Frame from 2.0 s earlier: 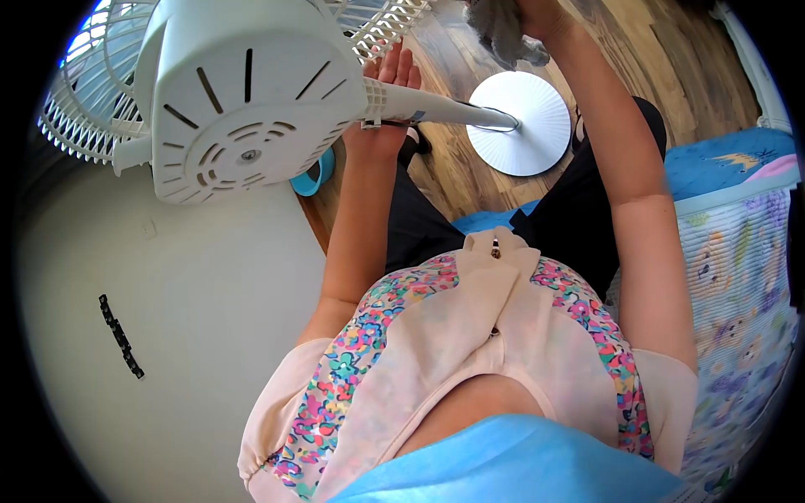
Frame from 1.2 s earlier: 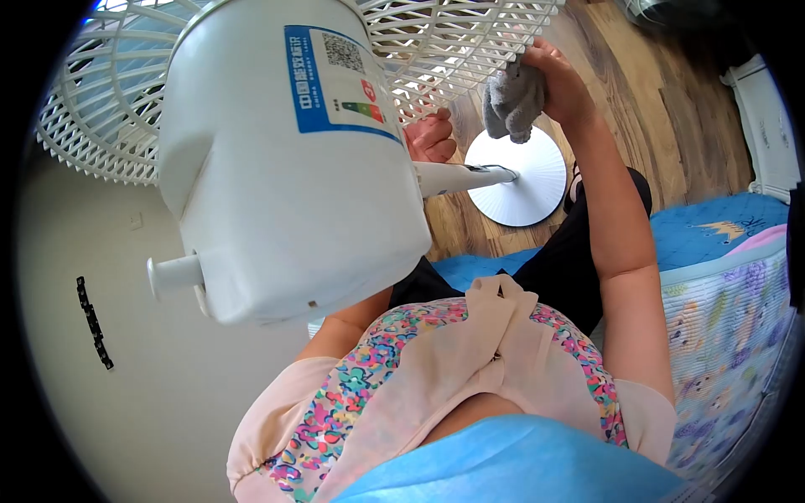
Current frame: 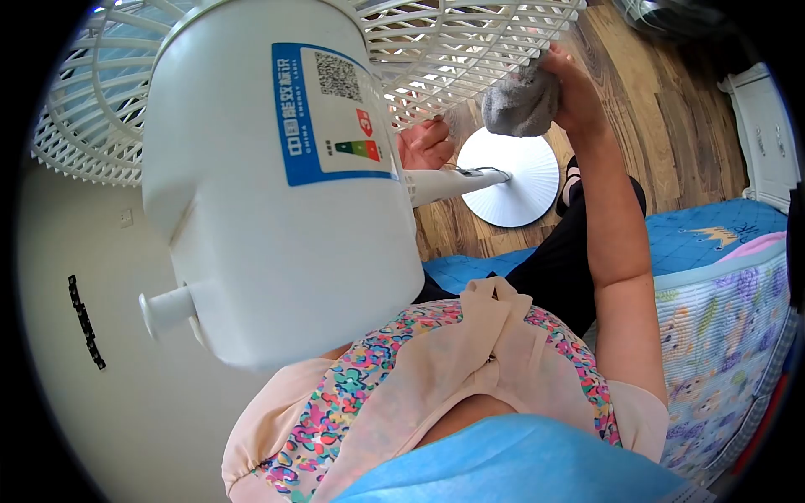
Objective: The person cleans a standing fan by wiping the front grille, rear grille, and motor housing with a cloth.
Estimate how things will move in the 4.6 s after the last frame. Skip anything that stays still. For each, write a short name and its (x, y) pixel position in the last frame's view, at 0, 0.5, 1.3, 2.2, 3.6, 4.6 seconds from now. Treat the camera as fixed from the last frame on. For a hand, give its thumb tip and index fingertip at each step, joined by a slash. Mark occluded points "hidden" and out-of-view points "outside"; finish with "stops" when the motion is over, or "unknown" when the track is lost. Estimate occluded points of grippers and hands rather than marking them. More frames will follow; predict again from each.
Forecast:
white standing fan: (277, 145) (271, 143) (270, 140) (284, 117) (407, 23) (355, 41)
gray cleaning cloth: (519, 103) (544, 94) (543, 71) (539, 78) (548, 156) (541, 197)
left hand: (405, 122)/(427, 120) (398, 126)/(426, 121) (392, 125)/(420, 119) (399, 133)/(425, 120) (400, 95)/(425, 86) (396, 97)/(422, 102)
right hand: (549, 49)/(518, 39) (552, 66)/(534, 57) (541, 47)/(545, 37) (560, 31)/(550, 27) (535, 7)/outside (554, 53)/(561, 38)

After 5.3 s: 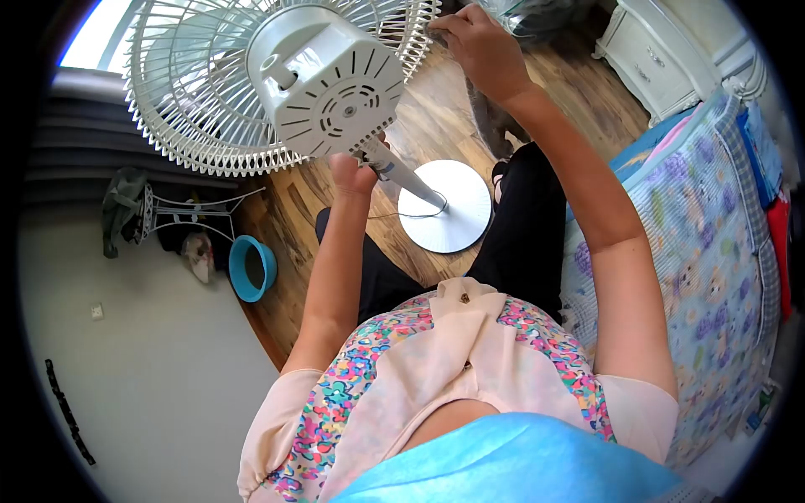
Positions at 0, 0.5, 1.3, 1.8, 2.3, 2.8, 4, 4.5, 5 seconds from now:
gray cleaning cloth: (491, 116) (440, 107) (470, 96) (461, 92) (465, 89) (449, 99) (465, 95) (428, 107) (462, 99)
right hand: (443, 33)/(444, 31) (431, 20)/(436, 19) (440, 20)/(449, 12) outside outside (412, 37)/(419, 31) (458, 32)/(467, 29) (401, 29)/(409, 24) (466, 30)/(475, 29)

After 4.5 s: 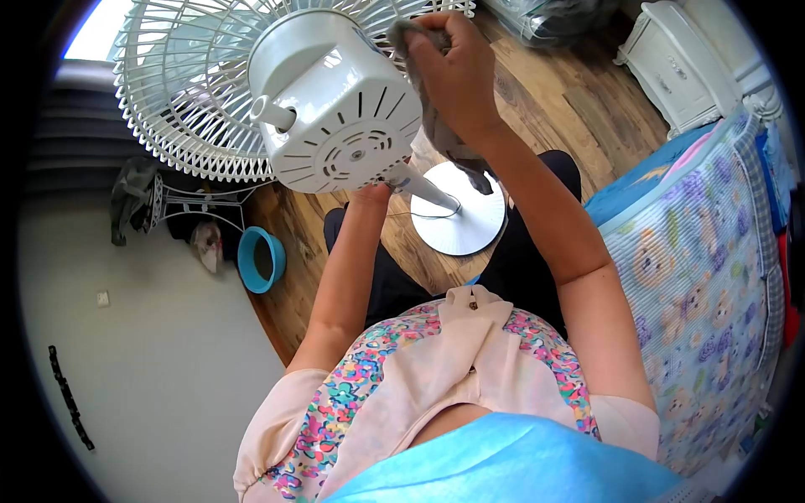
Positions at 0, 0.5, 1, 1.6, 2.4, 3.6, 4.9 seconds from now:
white standing fan: (327, 96) (333, 92) (336, 90) (342, 81) (326, 92) (329, 91) (321, 98)
gray cleaning cloth: (436, 119) (476, 107) (478, 117) (470, 115) (485, 122) (465, 122) (479, 132)
right hand: (410, 35)/(419, 28) (482, 34)/(492, 33) (470, 38)/(477, 40) (479, 53)/(488, 53) (484, 71)/(491, 68) (457, 70)/(462, 57) (479, 87)/(479, 77)

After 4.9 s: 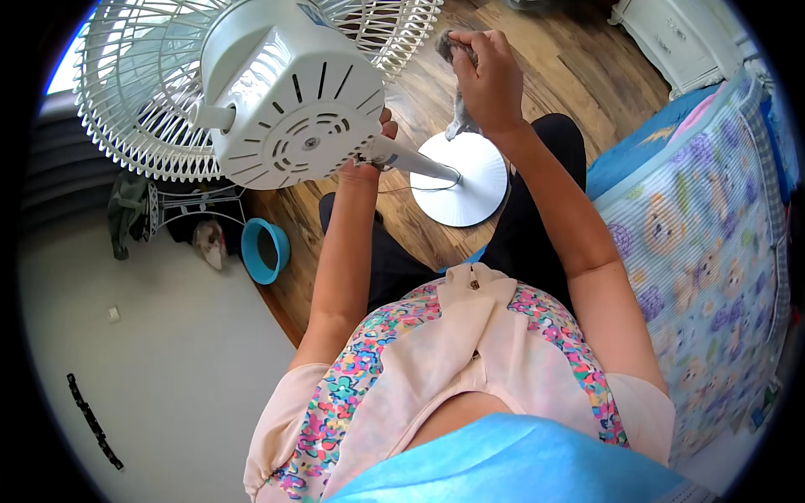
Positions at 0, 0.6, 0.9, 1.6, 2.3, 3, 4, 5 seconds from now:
white standing fan: (287, 86) (292, 85) (291, 81) (295, 79) (300, 71) (325, 120) (280, 81) (280, 81)
gray cleaning cloth: (458, 101) (428, 43) (428, 48) (420, 33) (456, 126) (464, 140) (362, 243) (344, 263)
left hand: (337, 109)/(365, 105) (336, 108)/(362, 98) (342, 108)/(368, 102) (343, 107)/(370, 102) (341, 106)/(361, 101) (331, 116)/(353, 101) (352, 255)/(358, 224) (329, 266)/(339, 241)
right hand: (453, 52)/(452, 41) (441, 53)/(438, 37) (427, 49)/(429, 29) (433, 41)/(426, 28) (433, 53)/(432, 36) (465, 110)/(469, 98) (267, 352)/(226, 312) unknown

